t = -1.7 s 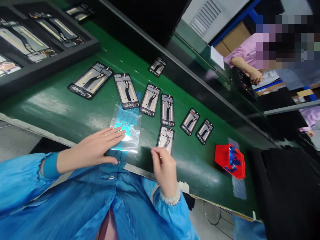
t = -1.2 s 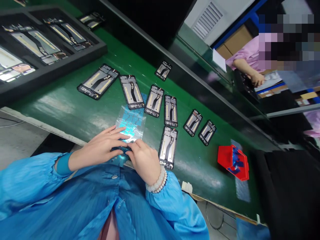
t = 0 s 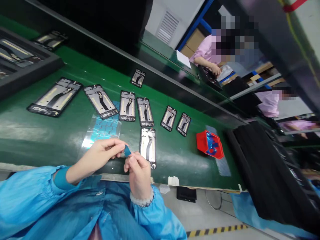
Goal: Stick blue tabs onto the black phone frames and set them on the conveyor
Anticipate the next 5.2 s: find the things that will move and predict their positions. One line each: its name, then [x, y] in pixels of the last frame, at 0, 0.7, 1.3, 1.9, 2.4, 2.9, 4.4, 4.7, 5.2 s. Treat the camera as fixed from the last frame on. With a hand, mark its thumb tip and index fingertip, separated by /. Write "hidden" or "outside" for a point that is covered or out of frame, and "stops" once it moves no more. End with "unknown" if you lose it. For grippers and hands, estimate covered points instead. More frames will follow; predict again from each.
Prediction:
black phone frame: [148, 147] [135, 156] [132, 158] [132, 158] [132, 159] [132, 161] [134, 161] [134, 160] [130, 160]
small blue tab: [127, 151] [148, 152] [137, 142] [136, 142] [137, 144] [137, 146] [137, 148] [137, 148] [135, 143]
left hand: [127, 146]/[128, 148] [137, 140]/[137, 128] [138, 146]/[141, 131] [137, 145]/[139, 131] [138, 141]/[139, 134] [138, 143]/[139, 135] [134, 145]/[139, 131] [133, 146]/[140, 129] [133, 143]/[136, 128]
right hand: [132, 156]/[126, 160] [145, 157]/[146, 154] [142, 142]/[139, 147] [141, 142]/[138, 146] [140, 143]/[137, 147] [141, 145]/[140, 148] [141, 149]/[148, 141] [142, 148]/[148, 141] [138, 143]/[146, 138]

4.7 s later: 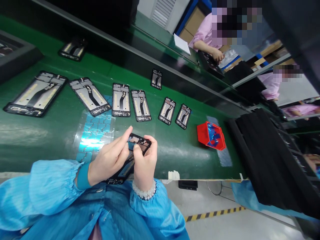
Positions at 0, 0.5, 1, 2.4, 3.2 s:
black phone frame: [129, 159] [124, 158] [119, 159] [126, 148] [114, 152]
small blue tab: [131, 146] [129, 140] [131, 138] hidden hidden
left hand: [126, 144]/[133, 125] [127, 140]/[130, 123] [129, 145]/[131, 128] [133, 132]/[131, 129] [128, 130]/[127, 135]
right hand: [137, 146]/[143, 137] [132, 140]/[141, 134] [134, 141]/[131, 137] [220, 135]/[219, 133] [130, 140]/[128, 138]

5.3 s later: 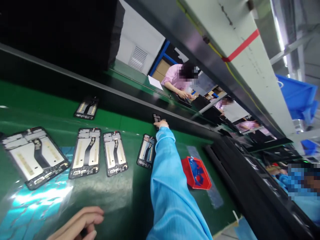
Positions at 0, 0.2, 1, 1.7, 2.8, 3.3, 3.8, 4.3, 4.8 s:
black phone frame: [157, 121] [159, 120] [103, 232] [103, 232] [103, 232] [109, 235] outside outside outside
clear sheet of blue tabs: [33, 210] [33, 210] outside outside outside stops
small blue tab: hidden hidden hidden outside outside outside [87, 234] [80, 234] [80, 235]
right hand: [157, 120]/[159, 120] [155, 127]/[160, 123] outside outside outside outside/[134, 214] [97, 233]/[95, 239] [90, 229]/outside [90, 232]/outside

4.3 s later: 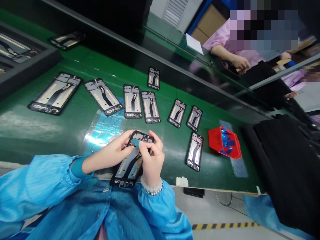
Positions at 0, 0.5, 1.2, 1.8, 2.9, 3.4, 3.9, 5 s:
black phone frame: [133, 159] [132, 159] [132, 160] [132, 161] [132, 163] [134, 164] [129, 166] [129, 155]
left hand: [136, 145]/[141, 135] [136, 145]/[141, 136] [135, 145]/[142, 136] [135, 142]/[139, 140] [136, 147]/[139, 130] [139, 150]/[143, 129] [136, 150]/[139, 130] [139, 134]/[139, 134]
right hand: [141, 142]/[139, 148] [141, 143]/[138, 148] [141, 143]/[138, 148] [140, 145]/[137, 148] [143, 148]/[152, 135] [145, 145]/[149, 137] [138, 147]/[137, 147] [247, 142]/[245, 141]

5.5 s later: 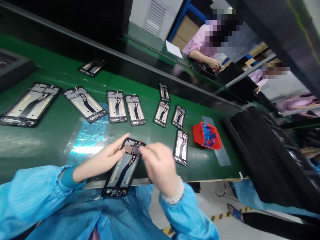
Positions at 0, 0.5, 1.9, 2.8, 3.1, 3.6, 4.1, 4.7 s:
black phone frame: [123, 168] [116, 175] [162, 146] stops
black phone frame: [164, 92] [164, 92] [175, 80] [125, 140] stops
clear sheet of blue tabs: [89, 140] [89, 140] [89, 140] [82, 155] [82, 154] [79, 155] [77, 157] [64, 159]
right hand: [150, 153]/[144, 147] [133, 156]/[124, 151] [168, 91]/[177, 84] [100, 140]/[98, 140] [98, 139]/[95, 140] [96, 143]/[94, 140] [89, 140]/[89, 139] [90, 145]/[90, 141]

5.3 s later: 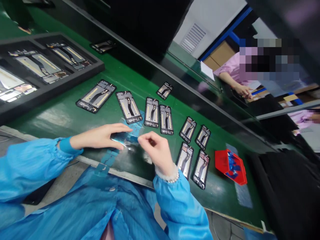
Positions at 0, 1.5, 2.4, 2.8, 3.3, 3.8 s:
black phone frame: [165, 90] [153, 113] [151, 166] [151, 166] [154, 168] [157, 167]
clear sheet of blue tabs: [118, 147] [137, 142] stops
small blue tab: [134, 139] hidden [157, 150] stops
left hand: [126, 146]/[134, 135] [147, 112]/[146, 106] [157, 153]/[159, 139] [158, 154]/[161, 142] [156, 149]/[155, 151] [155, 151]/[156, 150]
right hand: [137, 140]/[137, 144] [157, 124]/[177, 98] [161, 151]/[159, 156] [162, 151]/[159, 156] [161, 152]/[159, 156] [162, 153]/[160, 157]

